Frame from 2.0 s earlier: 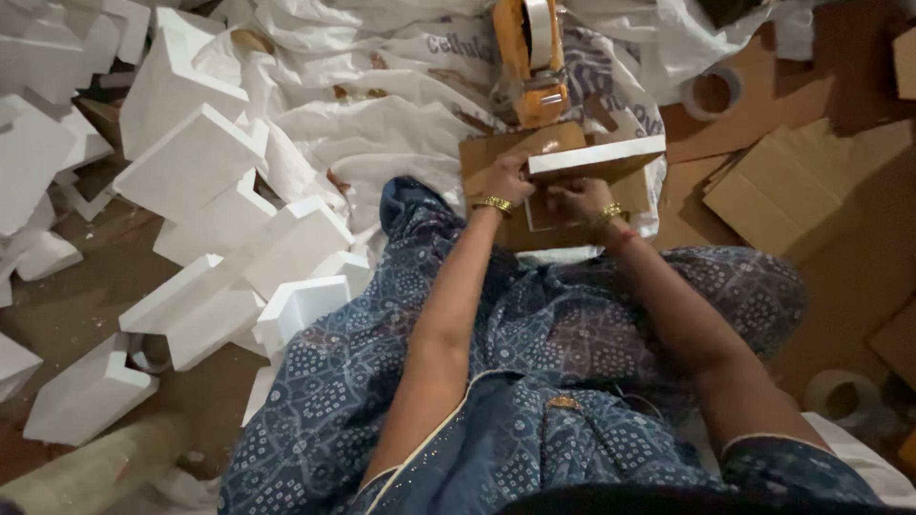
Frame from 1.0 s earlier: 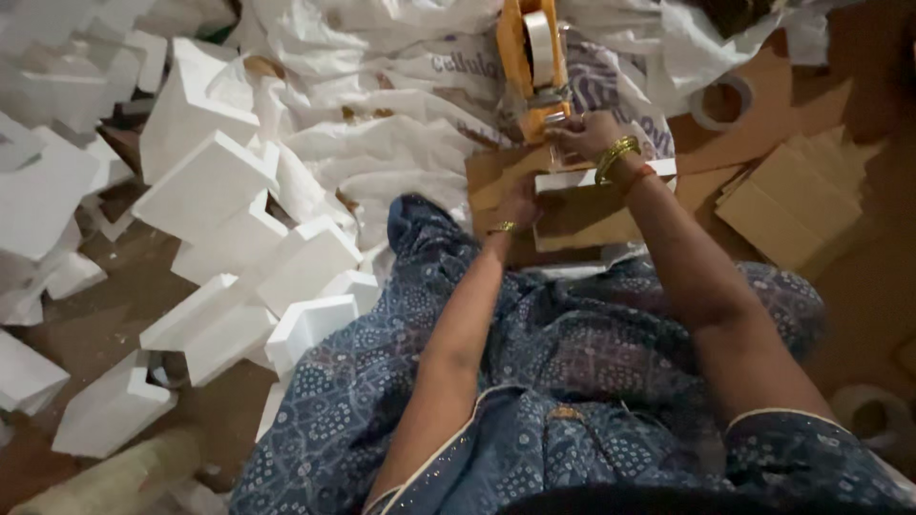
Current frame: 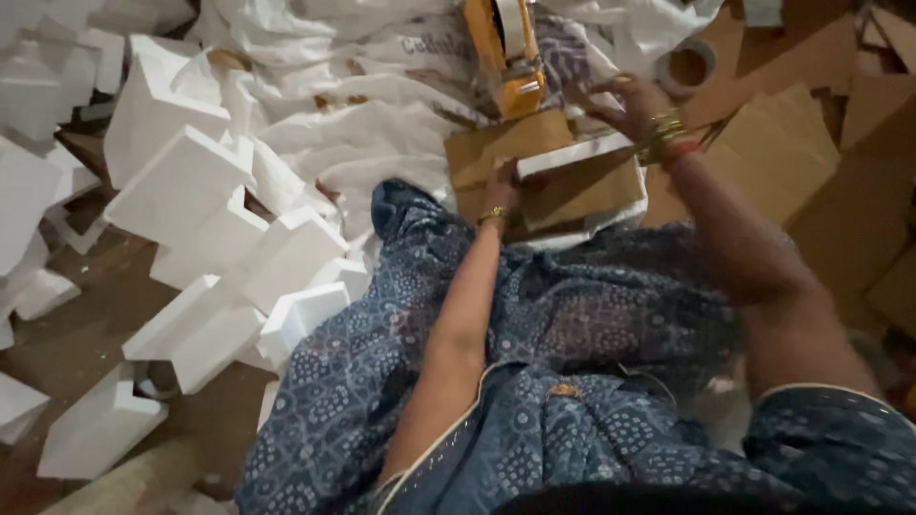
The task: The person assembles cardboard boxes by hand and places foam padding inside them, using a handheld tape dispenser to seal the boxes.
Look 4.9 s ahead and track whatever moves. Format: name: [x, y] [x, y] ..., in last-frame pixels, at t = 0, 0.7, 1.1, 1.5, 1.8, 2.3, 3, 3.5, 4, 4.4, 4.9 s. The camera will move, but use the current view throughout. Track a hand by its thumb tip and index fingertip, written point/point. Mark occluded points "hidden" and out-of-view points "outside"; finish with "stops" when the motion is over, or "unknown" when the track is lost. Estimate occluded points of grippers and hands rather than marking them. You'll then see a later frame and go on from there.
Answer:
white L-shaped foam corner: [291, 252] [291, 252] [291, 252] [189, 264] [324, 211] [629, 156] [522, 194] [518, 195] [536, 179] stops
folded brown cardboard sheet: [487, 154] [487, 154] [487, 154] [487, 154] [487, 154] [506, 187] [500, 145] [496, 145] [527, 131] stops
left hand: [533, 176]/[524, 164] [329, 287]/[311, 241] [257, 211]/[255, 197] [144, 223]/[114, 229] [319, 174]/[338, 164] [452, 166]/[454, 144] [440, 149]/[443, 142] [495, 188]/[484, 164] [488, 182]/[489, 157] stops
right hand: [593, 112]/[597, 89] [507, 219]/[491, 197] [519, 202]/[501, 176] [543, 192]/[531, 169] [518, 193]/[510, 125] [660, 142]/[697, 87] [560, 177]/[565, 150] [543, 160]/[541, 124] [726, 160]/[760, 103] [723, 211]/[764, 143] [727, 204]/[774, 144]

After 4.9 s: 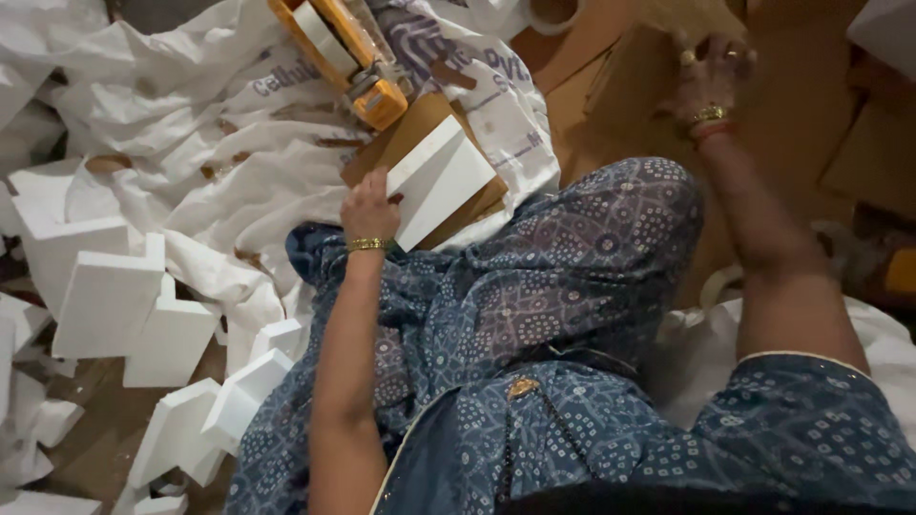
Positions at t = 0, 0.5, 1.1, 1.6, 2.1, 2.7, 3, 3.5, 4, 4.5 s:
white L-shaped foam corner: [437, 180] [431, 185] [415, 171] [413, 158] [416, 144] [408, 155] [402, 162] [396, 159] [400, 167] [411, 163]
folded brown cardboard sheet: [401, 136] [395, 149] [390, 149] [385, 147] [390, 135] [394, 143] [382, 151] [379, 147] [386, 151] [397, 145]
folded brown cardboard sheet: [666, 64] [612, 79] [426, 216] [421, 207] [429, 188] [429, 200] [418, 203] [412, 202] [416, 211] [428, 205]
left hand: [394, 200]/[384, 172] [391, 196]/[383, 170] [403, 181]/[399, 160] [389, 176]/[391, 170] [383, 183]/[380, 164] [398, 191]/[386, 168] [397, 180]/[392, 152] [395, 180]/[387, 152] [396, 184]/[397, 153] [393, 182]/[399, 153]
right hand: [653, 116]/[678, 36] [685, 55]/[687, 37] [430, 189]/[428, 182] [424, 170]/[415, 167] [464, 127]/[447, 93] [440, 147]/[425, 121] [411, 97]/[405, 84] [377, 97]/[403, 98] [448, 174]/[457, 175] [460, 148]/[465, 142]

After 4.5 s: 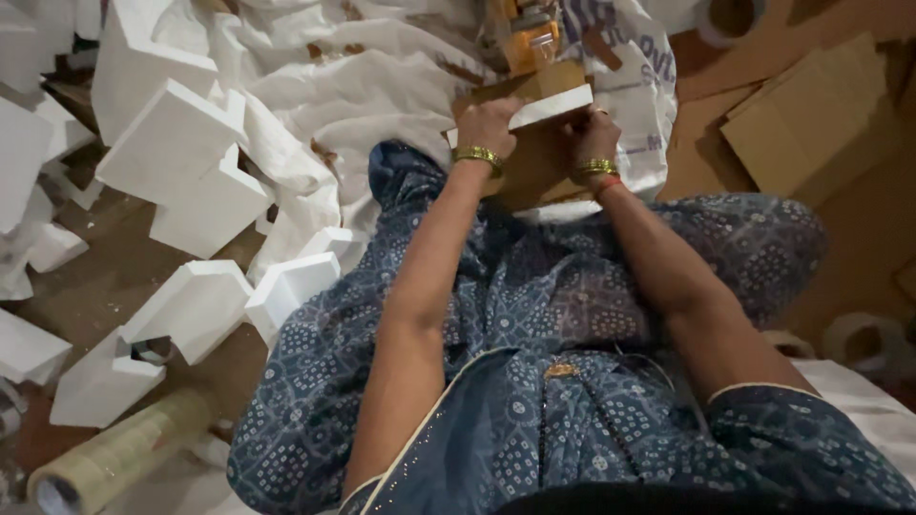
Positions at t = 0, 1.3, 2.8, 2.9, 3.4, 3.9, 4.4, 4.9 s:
white L-shaped foam corner: [527, 114] [540, 126] [588, 121] [586, 123] [595, 103] [584, 108] [586, 120] [588, 122]
folded brown cardboard sheet: [538, 157] [545, 165] [571, 156] [572, 156] [592, 144] [576, 152] [577, 164] [581, 164]
left hand: [507, 124]/[527, 98] [519, 133]/[531, 117] [514, 135]/[529, 109] [514, 135]/[527, 106] [538, 139]/[529, 99] [533, 131]/[519, 106] [524, 130]/[528, 111] [552, 141]/[538, 114]
right hand: [571, 122]/[579, 118] [567, 87]/[571, 72] [551, 153]/[551, 162] [545, 157]/[543, 161] [557, 136]/[560, 133] [554, 58]/[550, 60] [545, 69]/[546, 68] [551, 68]/[549, 69]

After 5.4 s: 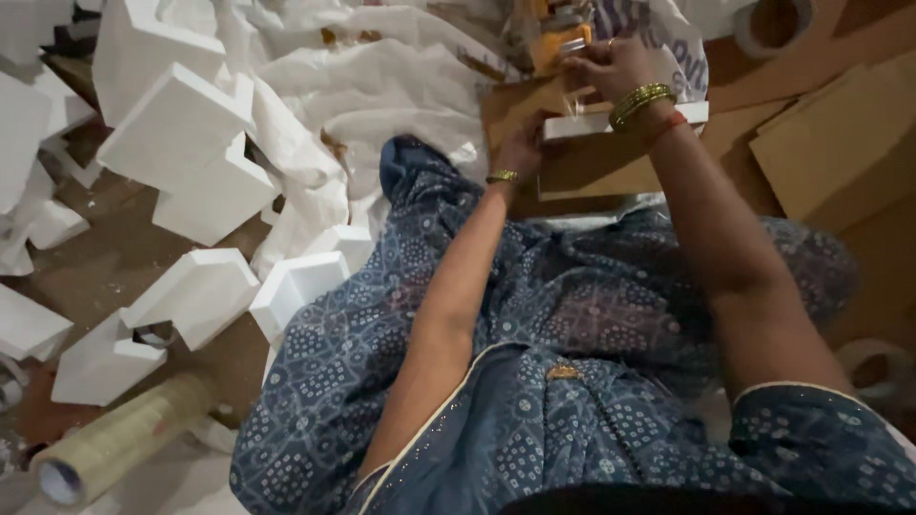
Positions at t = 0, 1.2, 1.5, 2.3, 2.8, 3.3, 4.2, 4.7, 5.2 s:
white L-shaped foam corner: [604, 123] [600, 133] [624, 118] [593, 96] [588, 94] [626, 43] [556, 98] [554, 110] [553, 109]
folded brown cardboard sheet: [594, 164] [592, 176] [610, 164] [587, 142] [587, 144] [628, 95] [560, 149] stops
left hand: [549, 125]/[551, 103] [561, 153]/[548, 129] [565, 143]/[547, 119] [516, 77]/[532, 73] [553, 120]/[578, 76] [595, 111]/[569, 59] [533, 113]/[556, 86] [533, 116]/[557, 90] [537, 129]/[552, 92]
right hand: [570, 61]/[566, 57] [580, 87]/[586, 79] [696, 88]/[664, 89] [661, 54]/[689, 25] [591, 119]/[611, 96] [650, 61]/[673, 36] [586, 113]/[592, 57] [592, 78]/[595, 59] [562, 9]/[577, 15]

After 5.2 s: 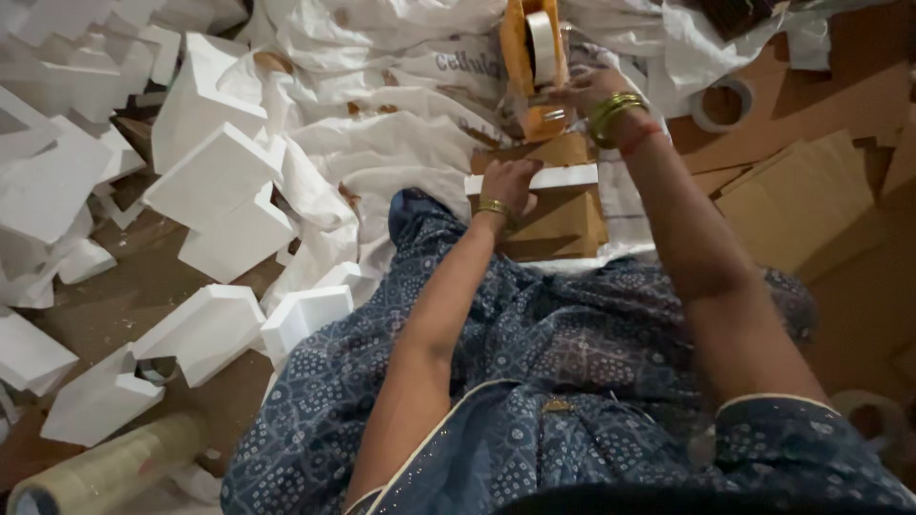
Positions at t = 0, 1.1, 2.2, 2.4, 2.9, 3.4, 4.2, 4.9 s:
white L-shaped foam corner: [544, 179] [534, 178] [546, 181] [544, 176] [569, 187] [570, 177] [606, 173] [594, 174]
folded brown cardboard sheet: [552, 219] [548, 214] [555, 216] [553, 212] [558, 223] [576, 218] [607, 205] [590, 213]
left hand: [530, 196]/[542, 165] [518, 191]/[536, 168] [530, 181]/[541, 168] [531, 175]/[536, 172] [521, 202]/[521, 174] [558, 194]/[550, 164] [546, 200]/[545, 165] [567, 195]/[554, 171]
right hand: [549, 98]/[562, 102] [587, 172]/[589, 171] [569, 155]/[575, 131] [559, 174]/[563, 153] [551, 112]/[556, 114] [560, 136]/[572, 138] [568, 202]/[560, 192] [557, 131]/[559, 132]

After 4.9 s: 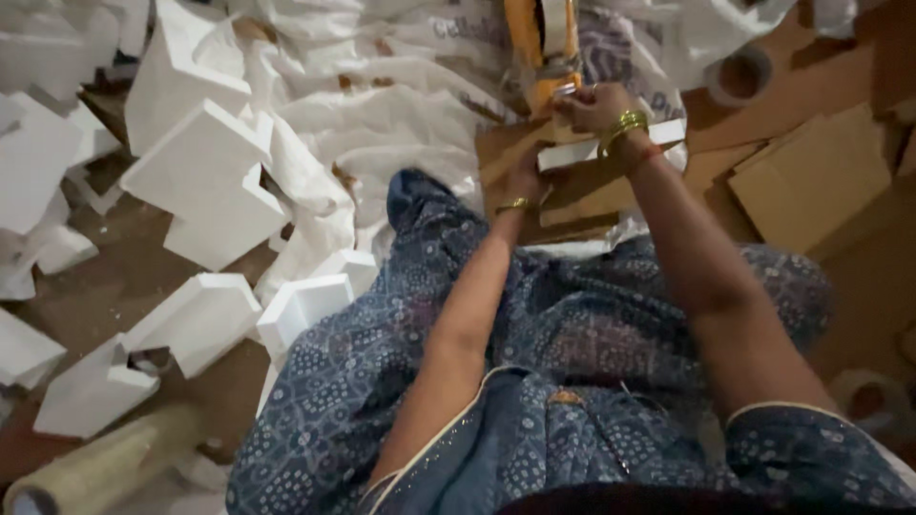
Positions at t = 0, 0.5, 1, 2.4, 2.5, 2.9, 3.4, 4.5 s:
white L-shaped foam corner: [196, 157] [196, 157] [196, 157] [483, 110] [534, 108] [682, 91] [585, 173] [577, 157]
folded brown cardboard sheet: [508, 146] [508, 146] [508, 146] [508, 146] [508, 146] [541, 159] [535, 130] [556, 109]
left hand: [567, 171]/[553, 146] [568, 176]/[550, 150] [552, 152]/[553, 150] [525, 161]/[517, 156] [583, 187]/[589, 182] [487, 159]/[488, 114] [488, 125]/[481, 113] [510, 152]/[526, 122]
right hand: [557, 103]/[558, 104] [553, 126]/[572, 115] [596, 157]/[597, 122] [581, 138]/[610, 130] [597, 159]/[593, 94] [719, 130]/[748, 114] [627, 148]/[625, 139] [779, 186]/[839, 133]

